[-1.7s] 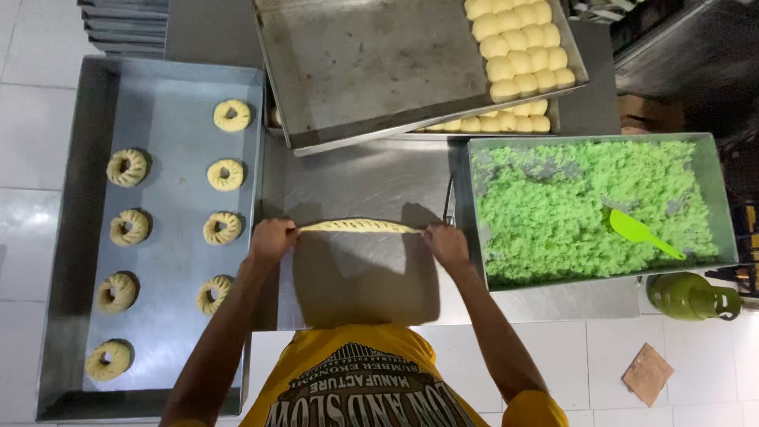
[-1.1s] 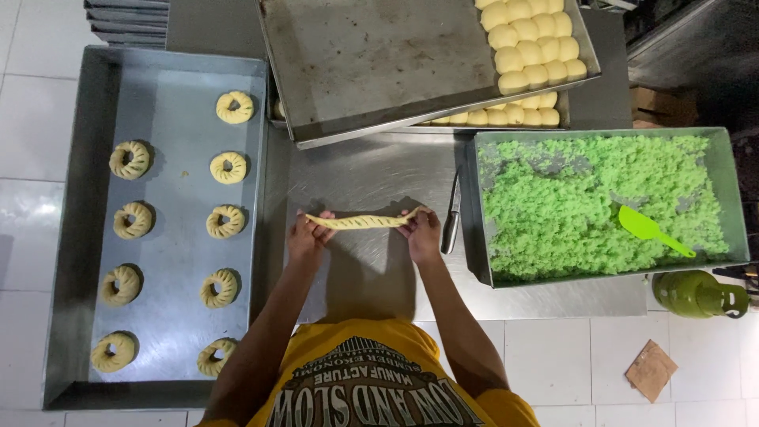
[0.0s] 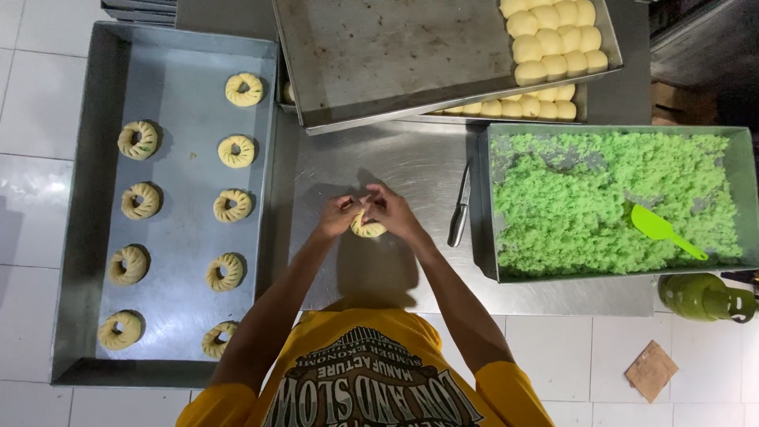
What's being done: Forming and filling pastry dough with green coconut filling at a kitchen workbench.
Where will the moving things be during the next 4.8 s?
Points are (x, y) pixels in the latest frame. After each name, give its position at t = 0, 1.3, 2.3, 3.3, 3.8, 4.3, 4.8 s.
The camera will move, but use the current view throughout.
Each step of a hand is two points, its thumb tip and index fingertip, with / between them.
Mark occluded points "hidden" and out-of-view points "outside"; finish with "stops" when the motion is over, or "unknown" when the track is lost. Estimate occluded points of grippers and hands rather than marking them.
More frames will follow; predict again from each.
scored dough ring: (369, 225) (371, 222) (370, 223) (370, 223) (371, 217) (281, 169) (172, 93)
left hand: (364, 203)/(364, 208) (363, 202)/(365, 199) (362, 202)/(364, 202) (364, 207)/(364, 202) (361, 195)/(363, 202) (262, 152)/(266, 143) (148, 80)/(154, 79)
right hand: (366, 207)/(366, 193) (376, 198)/(376, 198) (377, 198)/(368, 198) (371, 215)/(371, 213) (380, 191)/(374, 203) (287, 141)/(281, 142) (188, 70)/(169, 67)

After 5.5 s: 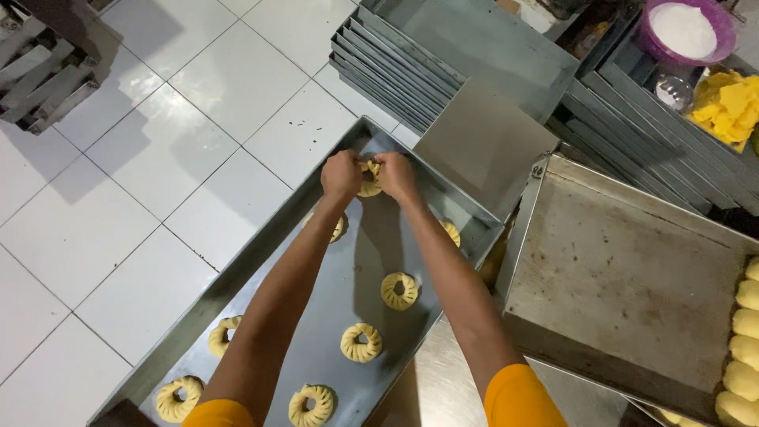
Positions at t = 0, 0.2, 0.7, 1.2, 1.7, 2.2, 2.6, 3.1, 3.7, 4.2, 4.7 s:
pale dough piece: (735, 409) (735, 409) (735, 409) (735, 409) (721, 384) (723, 381) outside outside (534, 364) (552, 382) (548, 379)
pale dough piece: (741, 380) (741, 380) (741, 380) (741, 380) (741, 380) (741, 380) (741, 380) (741, 380) (741, 380) (741, 380) (727, 360)
left hand: (355, 163)/(357, 160) (358, 167)/(355, 155) (369, 187)/(365, 157) (633, 387)/(642, 368) (725, 391)/(693, 366) (718, 371)/(705, 359) outside outside (493, 374)/(525, 365) outside/(567, 415) (704, 352)/(675, 333)
right hand: (381, 164)/(375, 157) (381, 166)/(373, 157) (393, 208)/(390, 192) outside/(493, 423) outside outside outside outside (534, 402)/(539, 371) outside/(561, 400) outside

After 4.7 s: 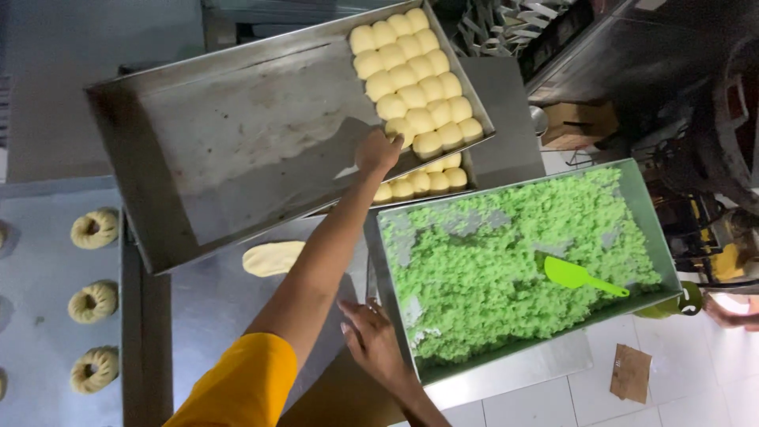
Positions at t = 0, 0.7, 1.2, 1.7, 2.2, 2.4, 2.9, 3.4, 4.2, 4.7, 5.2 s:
pale dough piece: (400, 132) (331, 173) (280, 347) (288, 337) (284, 295) (288, 302) stops
pale dough piece: (390, 108) (390, 108) (390, 108) (390, 108) (390, 108) (390, 108) (390, 108) (384, 118) (312, 268) (283, 378) (300, 330)
left hand: (403, 136)/(386, 139) (325, 172)/(315, 172) (275, 337)/(276, 329) (276, 333)/(273, 326) (263, 357)/(274, 311) (265, 363)/(268, 317) (377, 130)/(365, 127) (380, 115)/(378, 113) (295, 258)/(288, 247) (289, 369)/(286, 370) (276, 355)/(287, 341)
right hand: (347, 327)/(342, 304) (353, 328)/(345, 305) (290, 347)/(289, 330) (301, 338)/(301, 326) (316, 350)/(299, 306) (317, 349)/(305, 306) (346, 338)/(342, 315) (373, 336)/(371, 307) (353, 292)/(330, 279) (290, 378)/(288, 365) (323, 360)/(306, 337)

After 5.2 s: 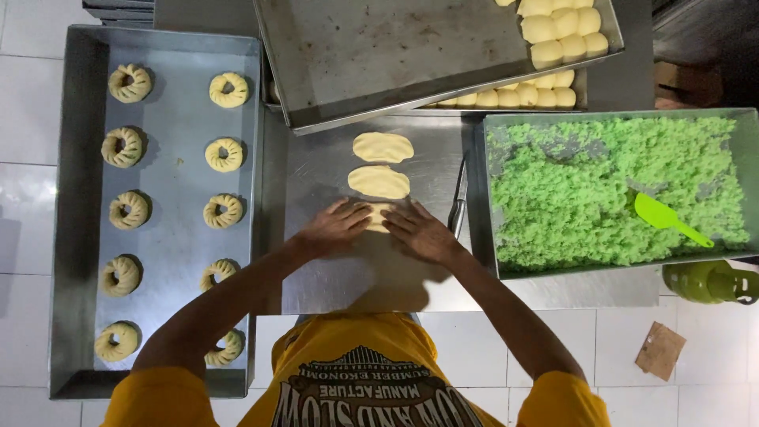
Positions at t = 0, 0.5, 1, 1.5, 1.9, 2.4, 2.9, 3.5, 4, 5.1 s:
pale dough piece: outside outside outside outside (492, 5) (464, 48) (362, 269) (357, 282) (372, 265) (362, 254)
left hand: (354, 233)/(367, 222) (370, 240)/(373, 195) (481, 29)/(465, 32) (500, 4)/(491, 2) (476, 14)/(469, 16) (452, 50)/(442, 45) (356, 260)/(361, 239) (365, 262)/(361, 265) (348, 268)/(369, 254) (351, 300)/(355, 263)
right hand: (395, 246)/(384, 223) (400, 256)/(402, 218) (445, 234)/(447, 214) (461, 241)/(465, 216) (464, 238)/(465, 215) (461, 229)/(464, 209) (374, 268)/(366, 251) (368, 276)/(356, 272) (393, 273)/(379, 256) (500, 201)/(500, 190)

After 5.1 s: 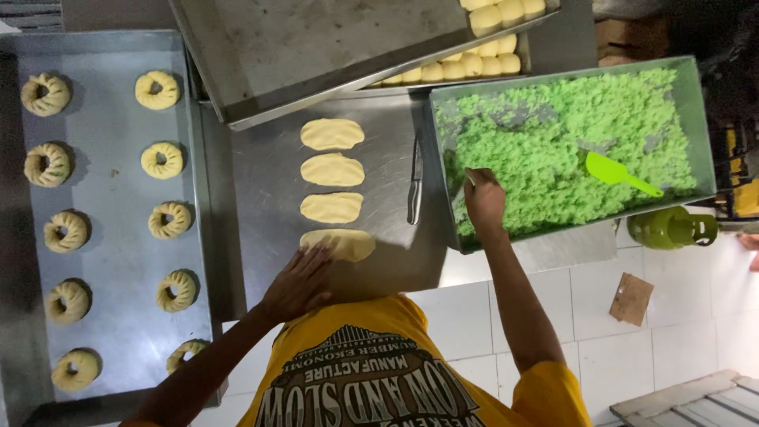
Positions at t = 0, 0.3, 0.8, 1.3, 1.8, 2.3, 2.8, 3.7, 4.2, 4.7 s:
pinch of green coconut filling: hidden hidden (480, 163) (369, 139) (334, 135) (339, 144) (340, 143) (339, 134) stops
left hand: (331, 295)/(331, 257) (315, 282)/(308, 250) (292, 265)/(281, 236) (291, 240)/(277, 210) (310, 196)/(304, 172) (327, 141)/(327, 130) (333, 140)/(330, 130) (338, 157)/(336, 137) (346, 179)/(340, 151) (314, 210)/(303, 189)
right hand: (468, 179)/(468, 168) (456, 172)/(456, 166) (475, 158)/(473, 153) (363, 126)/(360, 123) (339, 129)/(334, 119) (348, 139)/(345, 133) (349, 138)/(346, 133) (391, 144)/(386, 132) (469, 195)/(464, 185) (474, 182)/(476, 174)

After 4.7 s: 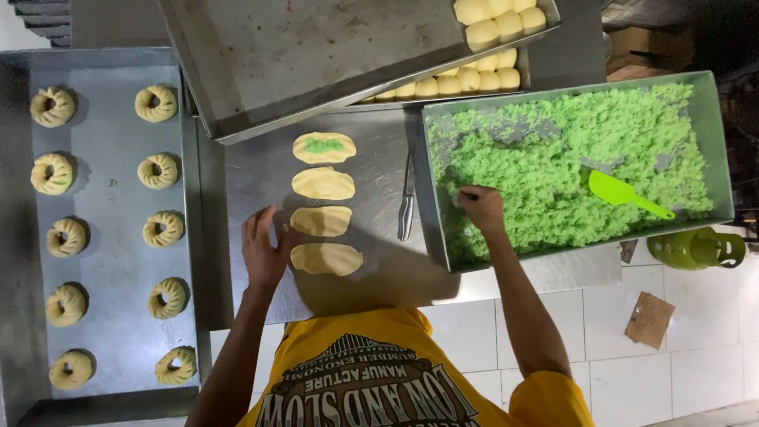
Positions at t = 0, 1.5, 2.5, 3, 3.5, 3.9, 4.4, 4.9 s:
pale dough piece: (320, 221) (320, 221) (320, 221) (320, 221) (320, 221) (320, 221) (320, 221) (301, 224)
pinch of green coconut filling: (464, 197) (321, 186) stops
pinch of green coconut filling: hidden hidden hidden hidden hidden (488, 219) (416, 208) (296, 225)
left hand: (285, 226)/(273, 206) (310, 191)/(308, 185) (303, 190)/(302, 185) (292, 201)/(289, 180) (266, 238)/(257, 220) (269, 244)/(261, 231) (275, 227)/(271, 217) (292, 228)/(287, 219)
right hand: (458, 196)/(461, 189) (328, 188)/(323, 183) (320, 185)/(322, 180) (423, 193)/(422, 183) (464, 223)/(465, 215) (482, 215)/(486, 207) (421, 209)/(420, 200) (299, 226)/(298, 218)

